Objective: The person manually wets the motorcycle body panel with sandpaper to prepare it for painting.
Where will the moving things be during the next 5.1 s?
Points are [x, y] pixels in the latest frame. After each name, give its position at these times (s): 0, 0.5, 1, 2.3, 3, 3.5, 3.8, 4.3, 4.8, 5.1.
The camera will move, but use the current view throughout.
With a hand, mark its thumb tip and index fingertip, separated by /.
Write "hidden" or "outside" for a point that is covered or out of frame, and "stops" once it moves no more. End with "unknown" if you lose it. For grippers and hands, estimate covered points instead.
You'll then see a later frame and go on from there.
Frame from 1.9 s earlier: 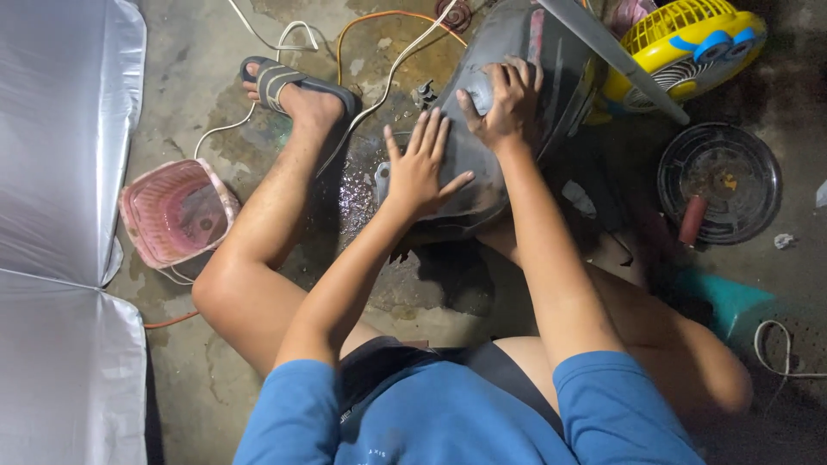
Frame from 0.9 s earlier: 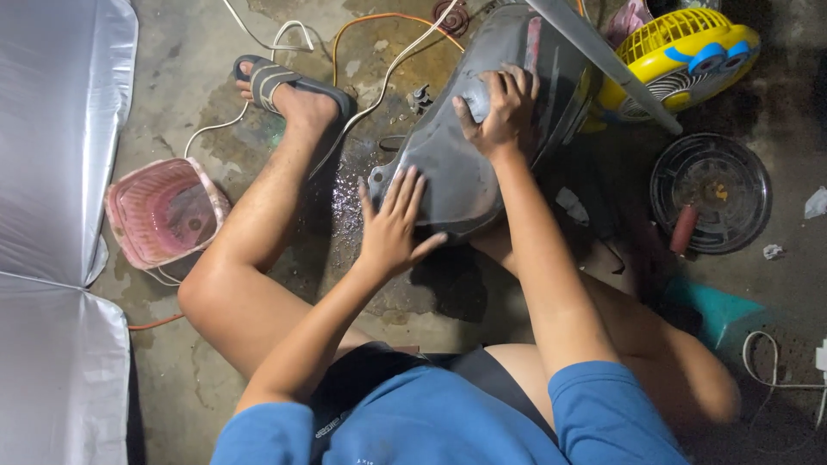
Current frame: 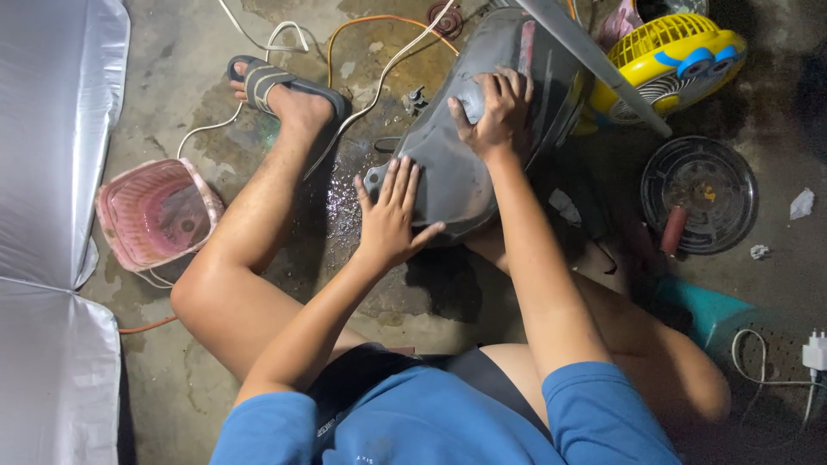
small dark piece of sandpaper: [403, 185] [398, 160] [406, 178] [406, 160] [400, 201] [411, 169] [408, 175] [402, 193] [393, 207] [415, 151]
left hand: [443, 226]/[411, 167] [444, 198]/[403, 141] [447, 221]/[415, 161] [449, 201]/[413, 145] [441, 240]/[412, 178] [453, 216]/[420, 154] [449, 216]/[419, 155] [443, 233]/[415, 171] [438, 246]/[409, 181] [458, 199]/[422, 138]

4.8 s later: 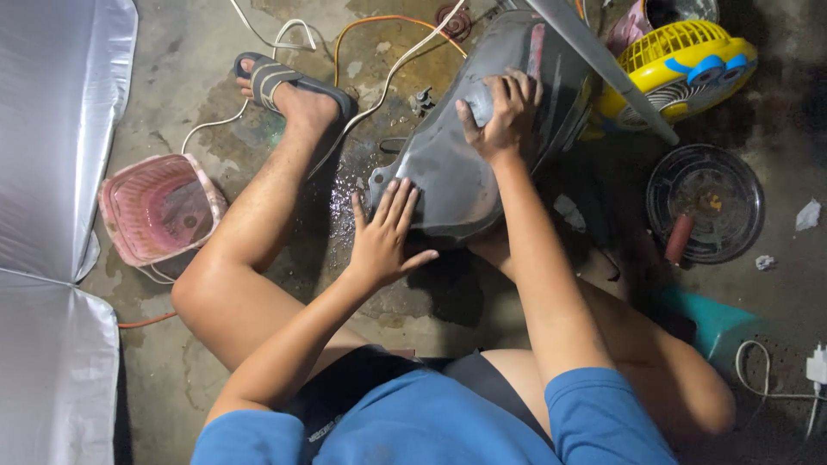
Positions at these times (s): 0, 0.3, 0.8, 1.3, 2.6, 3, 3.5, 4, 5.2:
small dark piece of sandpaper: [398, 205] [421, 149] [419, 162] [409, 199] [369, 202] [415, 152] [409, 167] [392, 200] [420, 155]
left hand: [443, 245]/[415, 179] [464, 198]/[428, 136] [463, 209]/[432, 148] [453, 236]/[425, 174] [417, 243]/[384, 181] [453, 204]/[423, 141] [451, 216]/[421, 153] [435, 242]/[407, 180] [462, 203]/[430, 141]

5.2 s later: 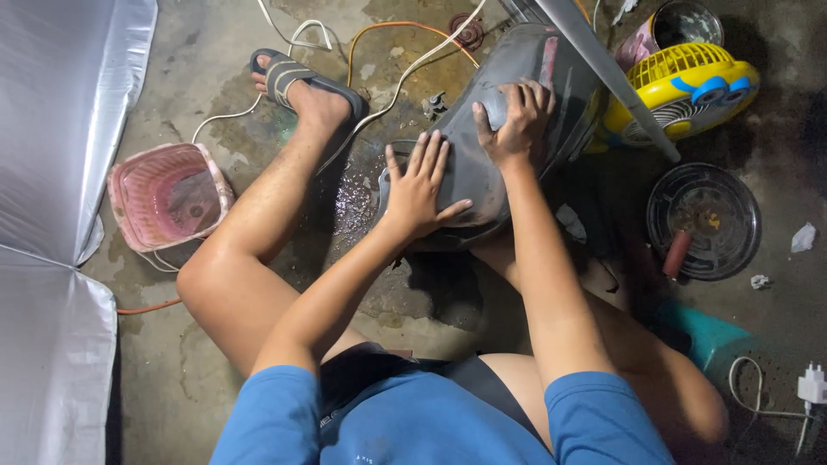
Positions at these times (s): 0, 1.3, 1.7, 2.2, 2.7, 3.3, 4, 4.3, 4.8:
small dark piece of sandpaper: [430, 158] [443, 149] [404, 202] [423, 162] [435, 150] [421, 180] [420, 170] [426, 162] [425, 147]
left hand: [468, 207]/[441, 145] [481, 199]/[454, 138] [446, 244]/[422, 181] [464, 208]/[435, 145] [470, 202]/[442, 139] [458, 224]/[434, 161] [460, 215]/[434, 152] [466, 211]/[436, 148] [465, 195]/[433, 134]

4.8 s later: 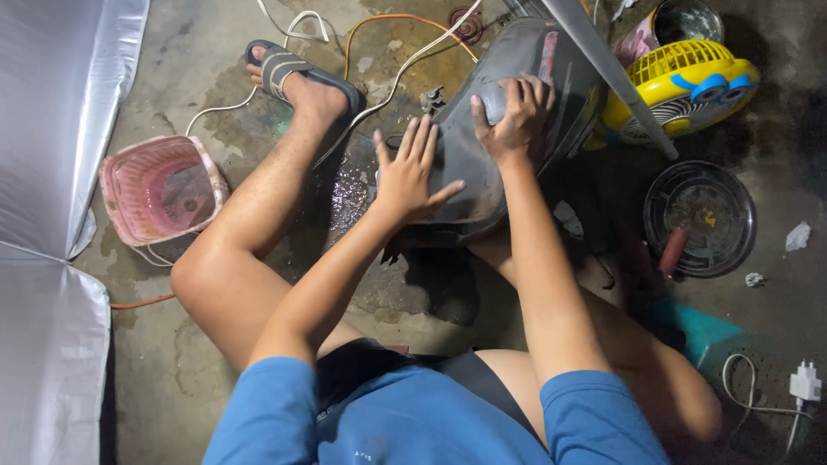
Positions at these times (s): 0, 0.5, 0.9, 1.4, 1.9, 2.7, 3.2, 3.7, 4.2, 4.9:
small dark piece of sandpaper: [421, 142] [392, 186] [436, 162] [434, 178] [418, 195] [421, 178] [427, 154] [434, 148] [432, 169] [418, 165]
left hand: [461, 191]/[430, 130] [435, 230]/[403, 167] [472, 214]/[446, 150] [470, 229]/[448, 165] [456, 240]/[433, 176] [460, 226]/[433, 162] [468, 205]/[436, 143] [475, 198]/[444, 135] [471, 218]/[446, 154] [460, 213]/[431, 151]

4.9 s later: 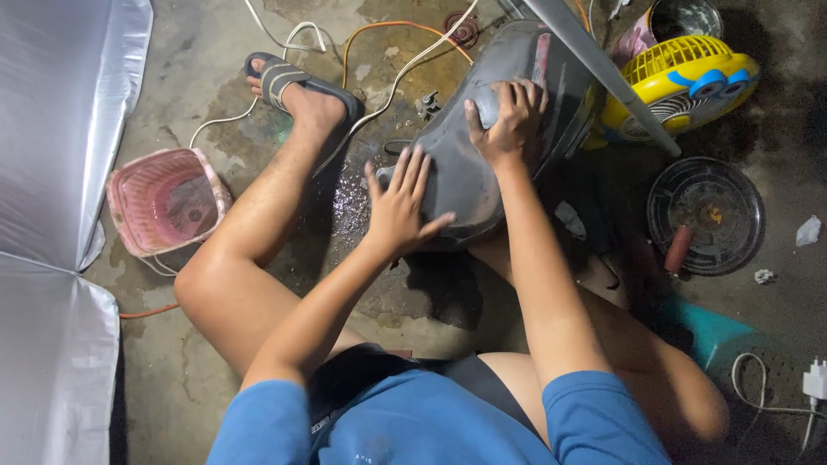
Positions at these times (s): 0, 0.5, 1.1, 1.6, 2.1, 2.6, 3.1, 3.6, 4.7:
small dark piece of sandpaper: [412, 173] [392, 217] [398, 205] [402, 194] [404, 169] [404, 170] [402, 193] [400, 204] [408, 200]
left hand: [456, 219]/[425, 158] [435, 258]/[411, 198] unknown

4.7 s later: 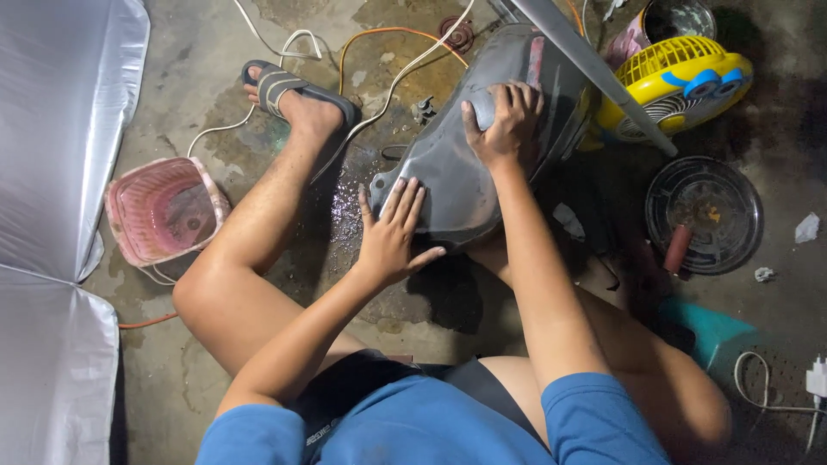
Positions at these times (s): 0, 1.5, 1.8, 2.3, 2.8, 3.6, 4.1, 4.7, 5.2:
small dark piece of sandpaper: [406, 203] [414, 192] [408, 213] [409, 214] [409, 214] [408, 216] [408, 223] [416, 220] [414, 201]
left hand: [448, 246]/[421, 181] [454, 240]/[427, 178] [448, 261]/[424, 198] [448, 261]/[424, 198] [448, 261]/[425, 199] [449, 262]/[424, 201] [446, 268]/[423, 206] [455, 261]/[431, 198] [456, 245]/[426, 182]

